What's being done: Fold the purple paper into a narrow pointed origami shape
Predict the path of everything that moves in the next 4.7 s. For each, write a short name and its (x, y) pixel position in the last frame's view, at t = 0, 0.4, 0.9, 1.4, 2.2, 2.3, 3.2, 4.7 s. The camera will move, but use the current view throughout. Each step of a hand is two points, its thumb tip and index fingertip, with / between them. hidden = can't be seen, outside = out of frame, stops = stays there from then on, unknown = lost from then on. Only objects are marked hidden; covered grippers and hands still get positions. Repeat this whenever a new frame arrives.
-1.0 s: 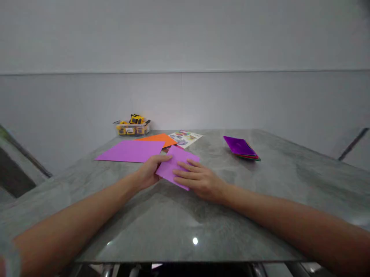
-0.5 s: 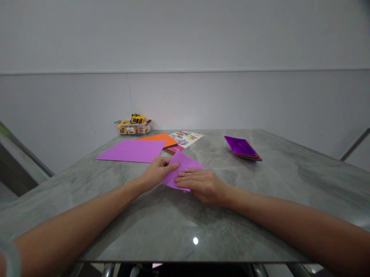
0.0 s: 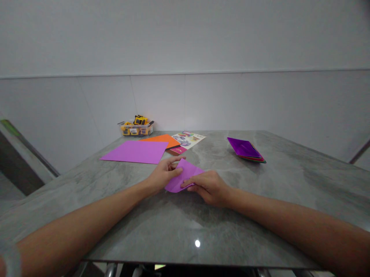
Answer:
folded light purple paper: (184, 175) (184, 176) (185, 173) (182, 174) (185, 174) (187, 173) (186, 167) (183, 172)
left hand: (187, 169)/(188, 160) (193, 195)/(188, 174) (193, 186)/(188, 175) (193, 187)/(191, 172) (191, 174)/(192, 176) (188, 167)/(187, 176) (185, 167)/(183, 172) (183, 166)/(179, 180)
right hand: (190, 188)/(183, 188) (188, 185)/(187, 187) (188, 186)/(186, 185) (188, 190)/(183, 180) (186, 181)/(189, 177) (186, 179)/(190, 165) (192, 171)/(189, 171) (193, 173)/(198, 184)

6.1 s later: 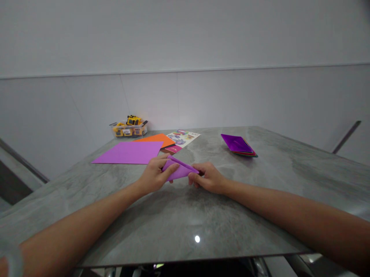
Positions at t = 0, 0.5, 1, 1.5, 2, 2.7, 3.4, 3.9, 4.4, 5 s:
folded light purple paper: (181, 169) (180, 168) (181, 169) (179, 169) (179, 168) (181, 169) (179, 169) (187, 188) (183, 164) (180, 166)
left hand: (179, 165)/(175, 177) (177, 163)/(173, 177) (178, 164)/(174, 177) (178, 161)/(176, 172) (177, 163)/(174, 176) (177, 164)/(175, 178) (178, 161)/(178, 170) (187, 180)/(180, 193) (182, 166)/(180, 175) (183, 172)/(176, 184)
right hand: (187, 175)/(191, 183) (192, 167)/(192, 180) (188, 173)/(192, 183) (192, 164)/(191, 178) (189, 165)/(194, 181) (187, 173)/(194, 183) (194, 163)/(196, 179) (194, 156)/(197, 169) (189, 173)/(186, 185) (187, 183)/(186, 190)

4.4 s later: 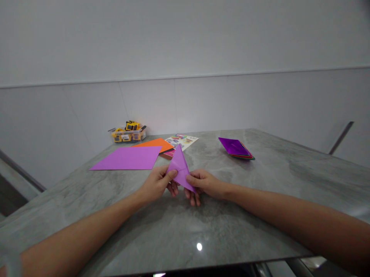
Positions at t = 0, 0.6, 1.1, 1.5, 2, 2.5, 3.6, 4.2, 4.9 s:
folded light purple paper: (180, 169) (177, 171) (178, 170) (178, 171) (176, 167) (177, 171) (186, 192) (186, 191) (183, 196)
left hand: (180, 172)/(178, 180) (181, 178)/(174, 190) (177, 174)/(174, 187) (176, 175)/(175, 187) (175, 172)/(173, 183) (176, 174)/(172, 187) (185, 190)/(184, 205) (185, 183)/(183, 200) (186, 186)/(175, 200)
right hand: (186, 178)/(184, 190) (185, 188)/(184, 195) (189, 179)/(192, 199) (190, 184)/(200, 193) (187, 180)/(201, 201) (191, 190)/(193, 204) (185, 184)/(195, 201) (186, 182)/(197, 201) (185, 176)/(192, 192)

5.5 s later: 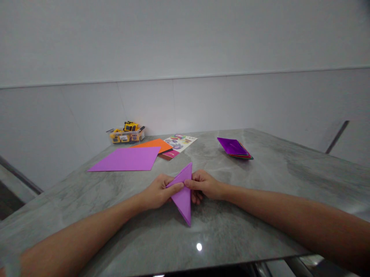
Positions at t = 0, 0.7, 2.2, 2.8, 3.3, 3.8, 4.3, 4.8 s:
folded light purple paper: (183, 195) (185, 206) (185, 210) (186, 203) (184, 195) (182, 196) (181, 191) (180, 183)
left hand: (186, 186)/(186, 203) (184, 196)/(170, 207) (185, 197)/(171, 212) (186, 193)/(187, 210) (183, 185)/(189, 198) (182, 179)/(188, 197) (181, 176)/(183, 193) (179, 171)/(173, 186)
right hand: (184, 183)/(192, 199) (184, 182)/(196, 198) (187, 179)/(201, 205) (184, 182)/(193, 203) (182, 183)/(189, 201) (179, 189)/(189, 202) (179, 191)/(190, 204) (177, 193)/(191, 208)

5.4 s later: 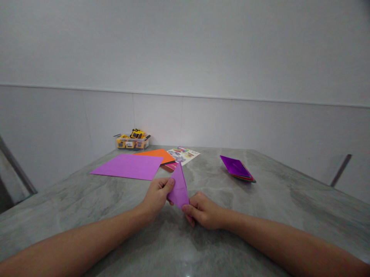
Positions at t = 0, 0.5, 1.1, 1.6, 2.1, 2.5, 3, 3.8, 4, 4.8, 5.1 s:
folded light purple paper: (179, 188) (178, 189) (177, 188) (178, 186) (183, 199) (183, 205) (182, 213) (183, 221) (183, 221) (179, 221) (181, 223)
left hand: (178, 179)/(175, 195) (178, 178)/(173, 192) (176, 176)/(172, 189) (175, 176)/(172, 189) (183, 183)/(176, 199) (187, 188)/(177, 205) (190, 194)/(186, 211) (190, 199)/(186, 221) (190, 198)/(186, 220) (188, 203)/(173, 213) (188, 202)/(172, 214)
right hand: (181, 208)/(193, 227) (182, 212)/(192, 225) (181, 212)/(196, 224) (180, 212)/(193, 231) (181, 214)/(191, 231) (183, 215)/(193, 232) (187, 204)/(190, 224) (189, 200)/(195, 217) (189, 200)/(197, 217) (188, 192)/(204, 212) (192, 191)/(207, 213)

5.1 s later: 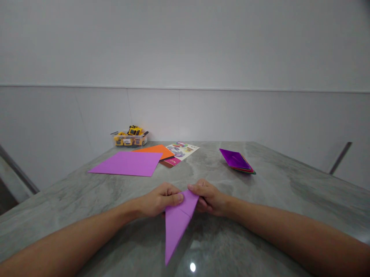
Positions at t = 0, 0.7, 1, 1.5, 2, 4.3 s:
folded light purple paper: (179, 218) (176, 195) (174, 195) (175, 197) (177, 202) (190, 214)
left hand: (186, 197)/(171, 209) (182, 181)/(177, 179) (177, 172)/(170, 186) (177, 171)/(169, 183) (179, 173)/(172, 186) (191, 181)/(182, 199)
right hand: (190, 186)/(206, 206) (188, 176)/(199, 197) (177, 194)/(189, 213) (181, 201)/(195, 227) (181, 210)/(198, 236) unknown

